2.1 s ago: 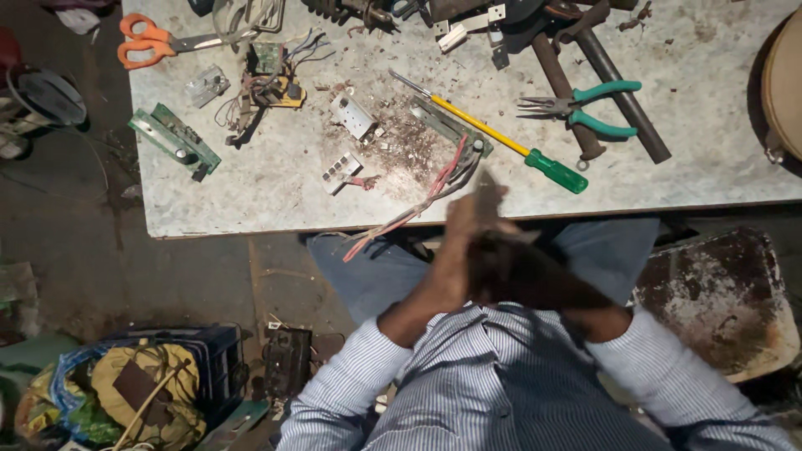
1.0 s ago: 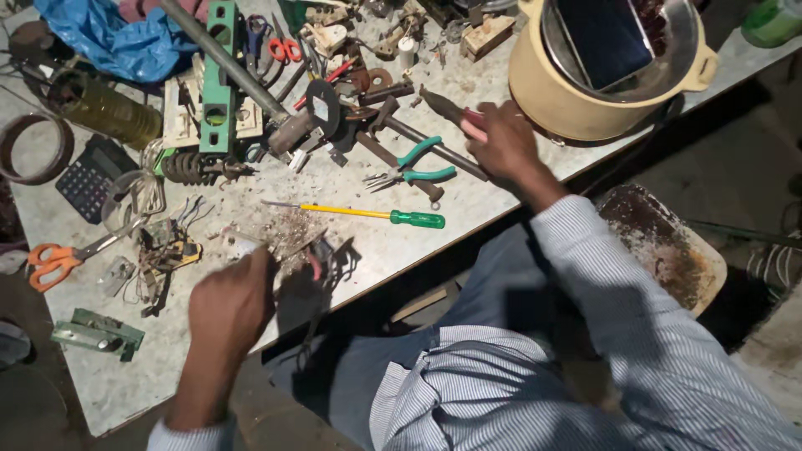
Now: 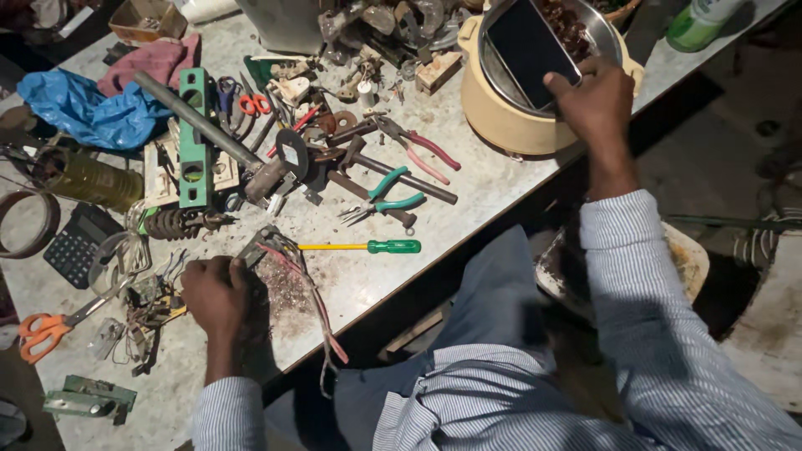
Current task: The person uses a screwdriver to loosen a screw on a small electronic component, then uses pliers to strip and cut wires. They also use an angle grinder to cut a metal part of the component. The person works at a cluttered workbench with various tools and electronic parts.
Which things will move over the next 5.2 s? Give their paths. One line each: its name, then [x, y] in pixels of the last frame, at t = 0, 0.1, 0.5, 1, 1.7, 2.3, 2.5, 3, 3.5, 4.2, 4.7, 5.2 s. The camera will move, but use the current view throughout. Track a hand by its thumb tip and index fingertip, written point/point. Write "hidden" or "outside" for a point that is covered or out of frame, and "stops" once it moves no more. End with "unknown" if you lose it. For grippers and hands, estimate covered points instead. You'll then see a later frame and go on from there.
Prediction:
circuit board with red and grey wires: [263, 246] [249, 247] [249, 247] [249, 247] [249, 247] [249, 247] [238, 237] [294, 220] [339, 244] [374, 268] [386, 261] [429, 206]
black smartphone: [533, 53] [533, 50] [570, 22] [474, 252] outside outside outside outside stops
left hand: [238, 262]/[229, 263] [237, 262]/[223, 257] [289, 362]/[286, 345] [380, 415]/[386, 402] outside [293, 317]/[268, 320] [270, 310]/[258, 317] [312, 343]/[303, 349] [282, 343]/[277, 324] [373, 304]/[382, 306] [385, 286]/[401, 281] [389, 152]/[365, 153]
right hand: [550, 81]/[581, 71] [550, 80]/[575, 74] [599, 35]/[610, 21] [404, 442]/[382, 417] outside [356, 332]/[351, 310] [308, 295]/[310, 282] [289, 270]/[285, 279] [358, 263]/[355, 273] [387, 258]/[395, 258] [398, 239]/[413, 239] [460, 190]/[472, 216]

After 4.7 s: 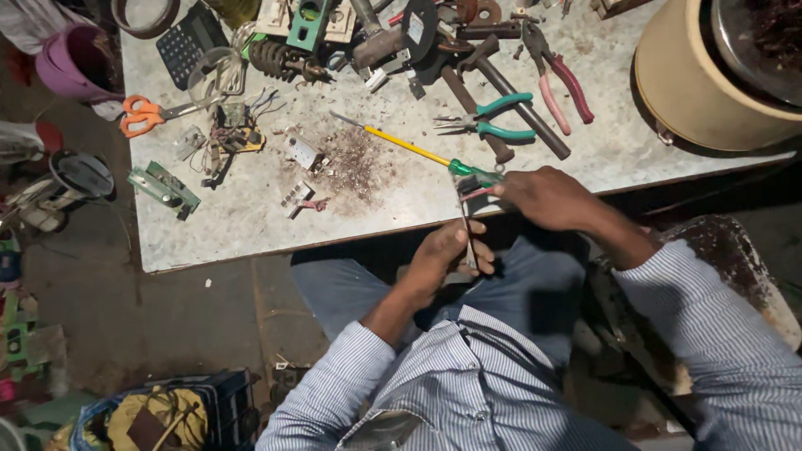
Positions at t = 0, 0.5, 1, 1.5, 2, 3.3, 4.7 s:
red and pink handled pliers: [549, 69] [549, 69] [546, 73] [544, 48] [320, 200] [380, 258] [410, 241]
circuit board with red and grey wires: [467, 204] [543, 169] [586, 175] [600, 171] [413, 185] [447, 151] [454, 175]
yellow screwdriver with green handle: [430, 154] [430, 154] [430, 154] [430, 154] [430, 154] [478, 100] [441, 102]
left hand: [462, 232]/[478, 235] [537, 92]/[508, 80] [557, 63]/[526, 63] [549, 38]/[548, 48] [332, 232]/[338, 215] [387, 266]/[395, 239] [398, 283]/[399, 254]
right hand: [496, 192]/[511, 198] [597, 172]/[590, 205] [639, 195]/[623, 225] [648, 195]/[624, 222] [450, 184]/[447, 196] [491, 159]/[500, 180] [486, 177]/[504, 202]

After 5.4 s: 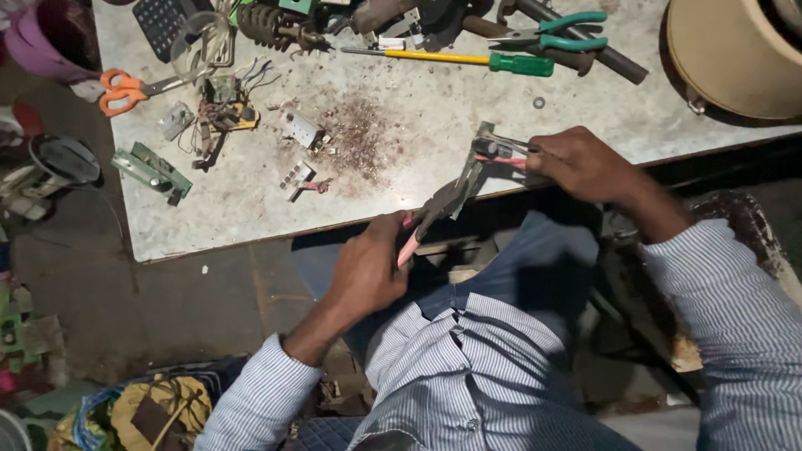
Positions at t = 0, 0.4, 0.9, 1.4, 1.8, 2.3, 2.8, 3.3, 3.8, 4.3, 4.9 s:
red and pink handled pliers: [425, 219] [420, 200] [416, 171] [443, 142] [479, 125] [488, 127] [498, 123] [498, 113] [510, 107] [503, 113] [492, 109]
circuit board with red and grey wires: [480, 155] [485, 136] [488, 128] [524, 152] [546, 160] [558, 165] [563, 164] [582, 154] [585, 152] [580, 154] [566, 149]
left hand: [404, 260]/[406, 214] [401, 237]/[400, 193] [383, 200]/[387, 171] [412, 143]/[420, 125] [463, 106]/[467, 94] [475, 105]/[484, 94] [475, 115]/[502, 81] [491, 101]/[491, 83] [486, 92]/[495, 80] [482, 98]/[486, 87] [456, 103]/[482, 81]
right hand: [529, 156]/[542, 164] [525, 152]/[523, 186] [515, 155]/[501, 184] [508, 202]/[501, 198] [520, 201]/[511, 201] [532, 201]/[521, 202] [531, 198]/[520, 201] [555, 209]/[556, 204] outside outside outside

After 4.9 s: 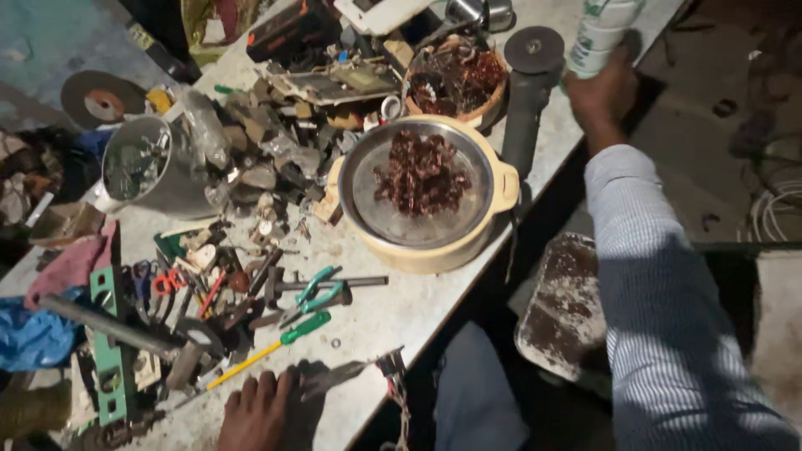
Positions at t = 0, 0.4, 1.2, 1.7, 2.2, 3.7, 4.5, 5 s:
red and pink handled pliers: [311, 382] [323, 397] [307, 397] [308, 366] [311, 385] [318, 384] [311, 385] [320, 371]
circuit board with red and grey wires: [388, 362] [380, 384] [379, 378] [383, 349] [384, 367] [386, 365] [381, 365] [387, 374]
green bottle with white label: [601, 35] [582, 10] [563, 49] hidden hidden hidden hidden hidden
angle grinder: [529, 94] [529, 94] [525, 120] [565, 189] [629, 298] [586, 353] [573, 360] [508, 355]
left hand: [279, 401]/[286, 373] [288, 392]/[281, 378] [277, 393]/[273, 388] [288, 365]/[284, 358] [302, 375]/[289, 372] [295, 379]/[291, 371] [295, 376]/[287, 370] [303, 364]/[299, 353]
right hand: [567, 77]/[613, 53] [562, 48]/[591, 27] [522, 143]/[546, 142] [486, 214]/[502, 205] [619, 272]/[618, 258] [646, 351]/[603, 334] [614, 348]/[570, 335] [521, 379]/[508, 332]

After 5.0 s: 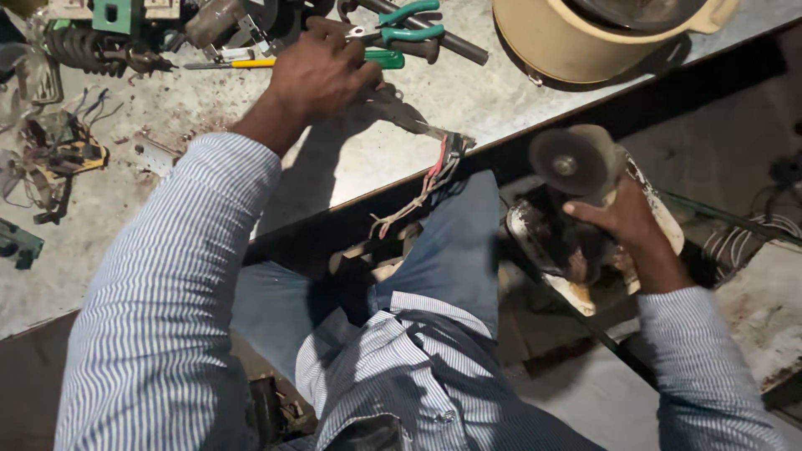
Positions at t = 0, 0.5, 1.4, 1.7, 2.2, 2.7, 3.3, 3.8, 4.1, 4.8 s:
red and pink handled pliers: [382, 103] [404, 92] [404, 91] [405, 93] [404, 92] [401, 92] [400, 92] [402, 90] [407, 93] [415, 94]
circuit board with red and grey wires: [451, 143] [466, 139] [468, 134] [470, 135] [469, 134] [470, 131] [471, 131] [471, 130] [477, 126] [490, 119]
angle grinder: [586, 182] [550, 164] [555, 152] [554, 153] [555, 148] [556, 146] [557, 145] [556, 147] [587, 156] [588, 159]
left hand: [369, 84]/[367, 70] [390, 68]/[391, 55] [398, 70]/[400, 46] [395, 71]/[398, 49] [393, 77]/[403, 48] [392, 67]/[407, 45] [389, 70]/[404, 45] [393, 69]/[408, 44] [393, 63]/[407, 42] [406, 77]/[388, 61]
right hand: [571, 209]/[582, 166] [541, 195]/[549, 147] [543, 188]/[553, 143] [543, 185]/[550, 137] [543, 181]/[553, 128] [543, 181]/[554, 134] [545, 180]/[559, 138] [549, 181]/[559, 141] [568, 191]/[576, 159] [567, 192]/[581, 156]

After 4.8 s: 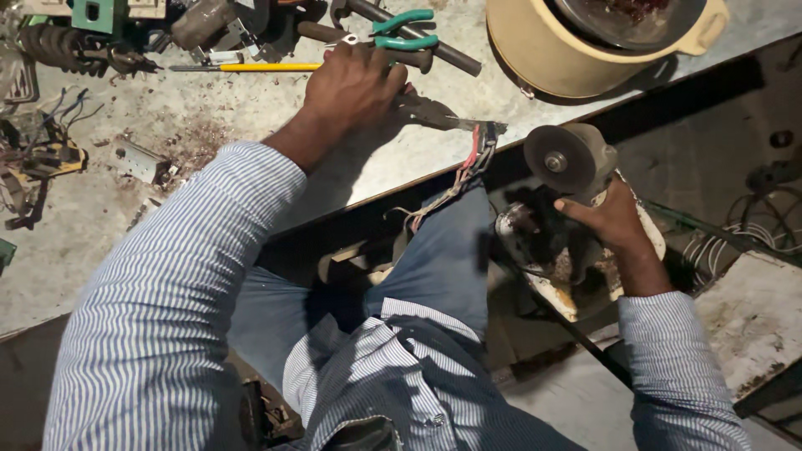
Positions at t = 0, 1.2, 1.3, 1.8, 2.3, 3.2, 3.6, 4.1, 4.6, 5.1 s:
red and pink handled pliers: [410, 106] [426, 115] [424, 118] [390, 127] [380, 149] [388, 175] [420, 189] [441, 200] [441, 205] [445, 206]
circuit board with red and grey wires: [484, 133] [491, 156] [494, 149] [464, 124] [447, 118] [412, 120] [419, 112] [429, 122] [432, 128] [433, 132]
angle grinder: [579, 173] [581, 172] [583, 177] [588, 203] [612, 240] [580, 221] [579, 221] [582, 171] [518, 161] [500, 157]
left hand: [401, 89]/[384, 74] [427, 95]/[413, 63] [423, 97]/[401, 74] [376, 131]/[359, 128] [385, 173]/[365, 184] [400, 197]/[376, 220] [446, 221]/[433, 211] [474, 229]/[456, 212] [473, 233]/[460, 226] [478, 234]/[470, 232]
right hand: [559, 205]/[573, 170] [569, 209]/[581, 168] [565, 213]/[575, 185] [565, 233]/[579, 216] [625, 262]/[612, 234] [601, 245]/[569, 233] [557, 256]/[555, 240] [549, 209]/[577, 172] [497, 197]/[525, 159] [487, 193]/[516, 151]

